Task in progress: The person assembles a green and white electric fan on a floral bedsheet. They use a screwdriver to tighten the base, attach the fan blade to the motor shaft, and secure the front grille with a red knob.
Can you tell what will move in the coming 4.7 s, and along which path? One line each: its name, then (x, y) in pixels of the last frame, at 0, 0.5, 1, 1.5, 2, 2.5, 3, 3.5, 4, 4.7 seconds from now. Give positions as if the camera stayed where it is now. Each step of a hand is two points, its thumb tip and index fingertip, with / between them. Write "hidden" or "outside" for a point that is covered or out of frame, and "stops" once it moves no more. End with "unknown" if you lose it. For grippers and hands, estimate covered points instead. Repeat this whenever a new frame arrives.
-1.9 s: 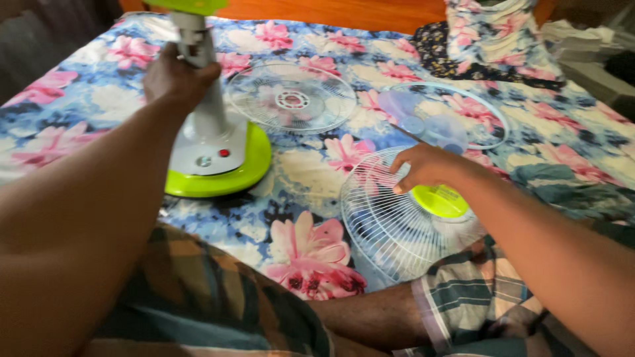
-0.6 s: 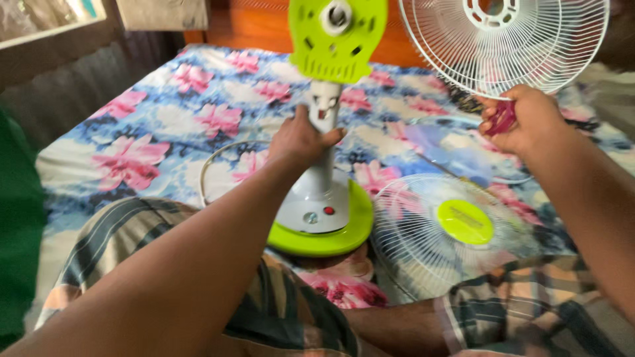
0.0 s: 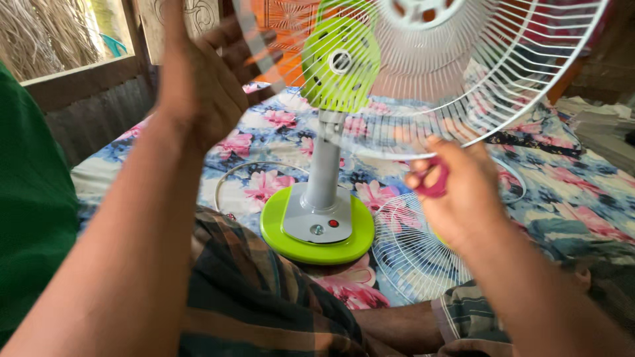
white rear fan grille with open hub: (421, 4) (340, 71) (355, 66) (352, 66) (353, 66) (351, 57) (348, 59) stops
dark red ring-shaped locking knob: (431, 178) (439, 193) (442, 182) (431, 173) (433, 173) (451, 169) (399, 109) (355, 57) (348, 60) (348, 61)
left hand: outside/(251, 23) (175, 35)/(211, 52) (211, 23)/(240, 47) (246, 40)/(253, 48) (251, 38)/(260, 52) (255, 34)/(257, 42) (254, 27)/(258, 36) (255, 36)/(251, 37) (254, 39)/(252, 40) (254, 42)/(253, 43)
right hand: (433, 143)/(442, 135) (430, 146)/(431, 131) (434, 139)/(438, 125) (425, 136)/(431, 125) (422, 135)/(426, 129) (464, 148)/(448, 141) (406, 95)/(401, 101) (369, 54)/(370, 52) (361, 59)/(365, 43) (345, 82)/(360, 48)

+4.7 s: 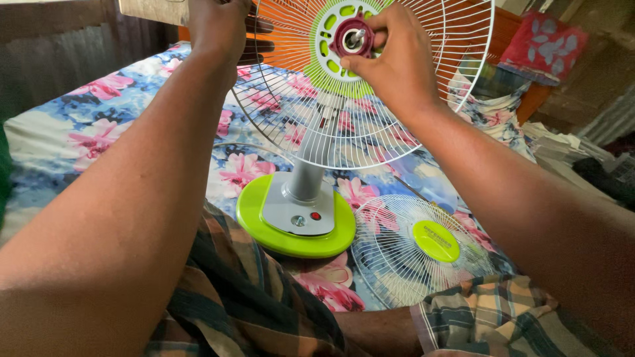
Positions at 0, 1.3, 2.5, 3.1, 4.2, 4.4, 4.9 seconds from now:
white rear fan grille with open hub: (349, 40) (351, 41) (351, 37) (351, 38) (355, 41) (358, 43) (361, 46)
right hand: (346, 62)/(369, 26) (355, 65)/(357, 19) (352, 59)/(362, 16) (350, 63)/(359, 7) (363, 72)/(360, 12) (350, 70)/(379, 26) (355, 73)/(380, 31)

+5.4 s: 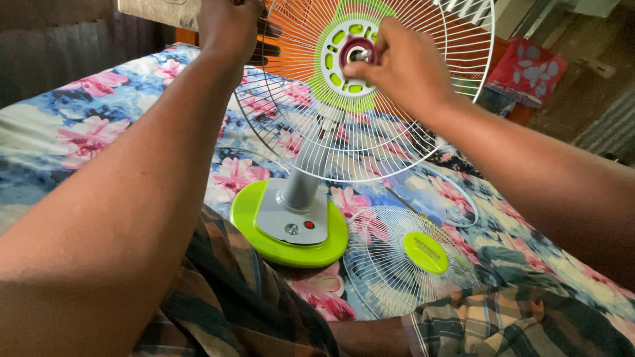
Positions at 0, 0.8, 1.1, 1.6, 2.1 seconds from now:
right hand: (353, 83)/(379, 59) (368, 75)/(382, 41) (352, 88)/(378, 47) (354, 84)/(376, 38) (357, 87)/(382, 53)

